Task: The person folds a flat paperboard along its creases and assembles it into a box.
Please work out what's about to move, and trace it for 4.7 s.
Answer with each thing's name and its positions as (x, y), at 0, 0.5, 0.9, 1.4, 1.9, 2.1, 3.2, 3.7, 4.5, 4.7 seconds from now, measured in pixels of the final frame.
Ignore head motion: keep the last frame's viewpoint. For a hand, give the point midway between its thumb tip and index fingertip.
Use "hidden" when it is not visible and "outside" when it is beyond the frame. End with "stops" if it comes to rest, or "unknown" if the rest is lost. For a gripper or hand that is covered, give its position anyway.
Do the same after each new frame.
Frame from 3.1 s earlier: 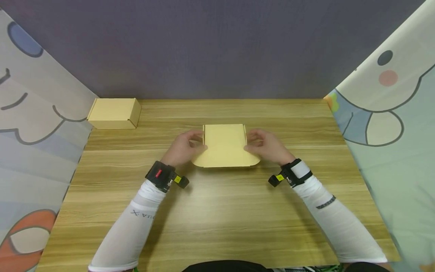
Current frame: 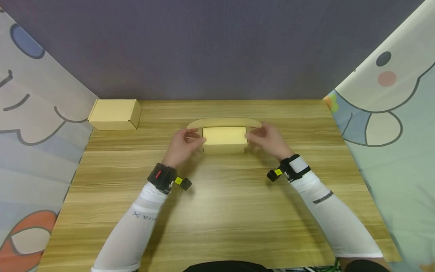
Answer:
right hand: (249, 130) (249, 131) (249, 125) (250, 125) (249, 123) (250, 122) (251, 119) (250, 121) (249, 126) (249, 126)

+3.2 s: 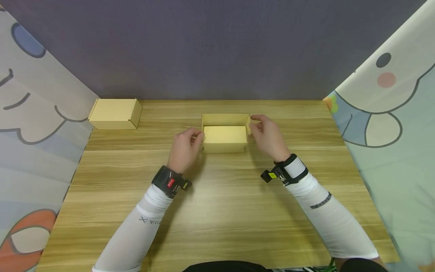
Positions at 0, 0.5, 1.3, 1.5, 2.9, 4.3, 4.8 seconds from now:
right hand: (252, 119) (250, 121) (249, 126) (249, 126) (249, 126) (246, 130) (247, 134)

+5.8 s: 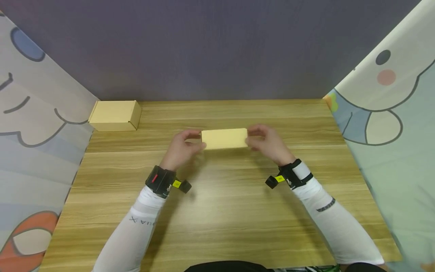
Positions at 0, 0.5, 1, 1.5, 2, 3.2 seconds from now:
yellow cardboard mailer box: (224, 139) (222, 137) (222, 140) (219, 140) (196, 130) (163, 113)
left hand: (202, 139) (199, 141) (201, 146) (201, 146) (174, 137) (139, 123)
right hand: (246, 136) (245, 141) (243, 145) (238, 145) (214, 133) (183, 114)

